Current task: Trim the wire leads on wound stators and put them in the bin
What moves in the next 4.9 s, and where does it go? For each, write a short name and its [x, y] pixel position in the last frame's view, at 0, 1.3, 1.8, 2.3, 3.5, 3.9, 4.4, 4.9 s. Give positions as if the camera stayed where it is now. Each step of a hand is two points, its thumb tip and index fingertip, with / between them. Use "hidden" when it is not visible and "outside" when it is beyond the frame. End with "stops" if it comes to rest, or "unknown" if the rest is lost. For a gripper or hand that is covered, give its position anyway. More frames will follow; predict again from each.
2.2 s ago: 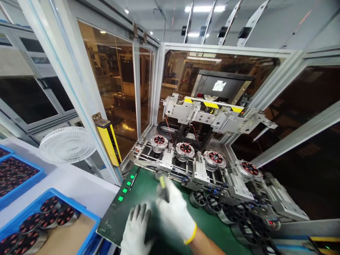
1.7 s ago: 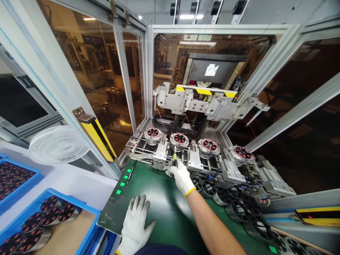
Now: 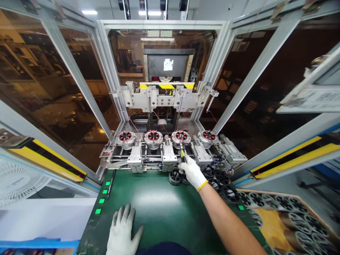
green-handled wire cutters: [183, 155] [213, 157] [197, 200] hidden hidden hidden [188, 205] [188, 205]
copper-wound stator: [125, 136] [125, 136] [125, 136] [125, 136] [109, 132] [124, 195] stops
left hand: [137, 224]/[134, 210] [135, 223]/[132, 211] [129, 228]/[131, 212] [107, 160]/[108, 139] [104, 147]/[105, 138] [127, 206]/[124, 201] [145, 153]/[145, 135] [150, 150]/[154, 131]
right hand: [179, 164]/[178, 156] [212, 165]/[206, 156] [206, 208]/[202, 192] [178, 183]/[172, 163] [117, 148]/[108, 125] [153, 183]/[143, 165] [164, 141]/[159, 122] [159, 147]/[150, 127]

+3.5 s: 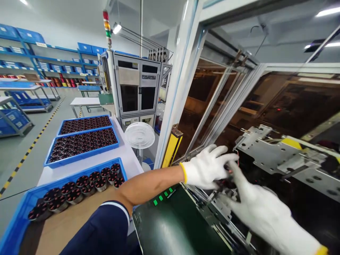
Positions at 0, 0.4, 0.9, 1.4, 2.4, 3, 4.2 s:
copper-wound stator: [227, 171] [180, 226] [180, 221] stops
copper-wound stator: [257, 210] [257, 210] [257, 210] [253, 214] [200, 250] stops
copper-wound stator: outside outside outside outside outside outside [164, 241]
left hand: [220, 183]/[222, 175] [181, 245]/[181, 235] [250, 229]/[264, 210] [244, 224]/[265, 207] outside outside outside/[168, 253]
right hand: [220, 189]/[228, 163] outside/[257, 254] outside/[306, 216] [268, 241]/[266, 198] outside/[199, 239] outside outside

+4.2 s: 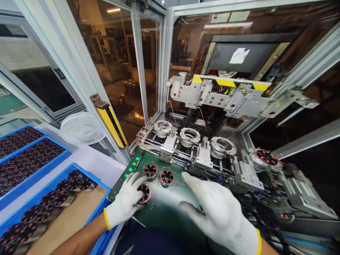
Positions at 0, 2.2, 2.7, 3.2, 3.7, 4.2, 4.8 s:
bare steel stator core: hidden hidden hidden outside [183, 233] [191, 238] [201, 243]
right hand: [186, 201]/[180, 175] outside/[245, 239] outside outside unknown

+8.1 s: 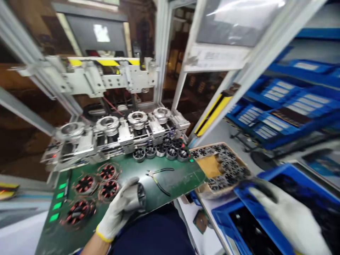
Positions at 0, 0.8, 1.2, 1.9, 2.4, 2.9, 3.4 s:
bare steel stator core: [136, 197] [101, 203] [101, 201] [97, 207] [91, 216] [79, 211] [41, 120]
black plastic insulator cap: [260, 190] [105, 200] [104, 199] [106, 202] hidden hidden hidden
left hand: [126, 194]/[134, 181] [108, 220]/[95, 188] [107, 218]/[98, 187] [106, 219]/[93, 192] [103, 218]/[72, 205] [101, 238]/[36, 212] [66, 228]/[24, 234]
right hand: [236, 183]/[236, 177] [121, 207]/[101, 205] [120, 205]/[100, 207] [112, 205]/[103, 186] [105, 188]/[96, 187] [79, 217]/[74, 191] [46, 128]/[46, 121]

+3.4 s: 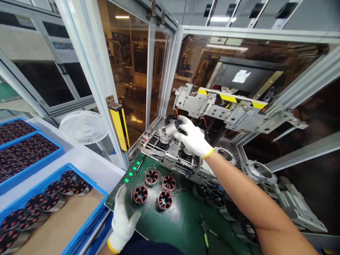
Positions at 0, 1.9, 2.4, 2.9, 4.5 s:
bare steel stator core: [172, 127] [167, 133] stops
bare steel stator core: hidden hidden hidden outside [207, 249]
right hand: [175, 136]/[174, 129] [226, 246]/[227, 228] outside outside outside

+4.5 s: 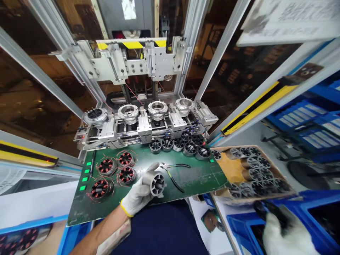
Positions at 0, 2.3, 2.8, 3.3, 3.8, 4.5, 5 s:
bare steel stator core: [155, 183] [147, 187] [134, 185] [141, 190] [127, 194] [118, 194] [119, 189]
black plastic insulator cap: hidden hidden hidden hidden [134, 195] [129, 189] hidden
left hand: [150, 190]/[156, 165] [143, 189]/[148, 170] [133, 194]/[137, 166] [150, 208]/[143, 175] [140, 209]/[126, 178] [132, 206]/[122, 178] [122, 205]/[106, 176]

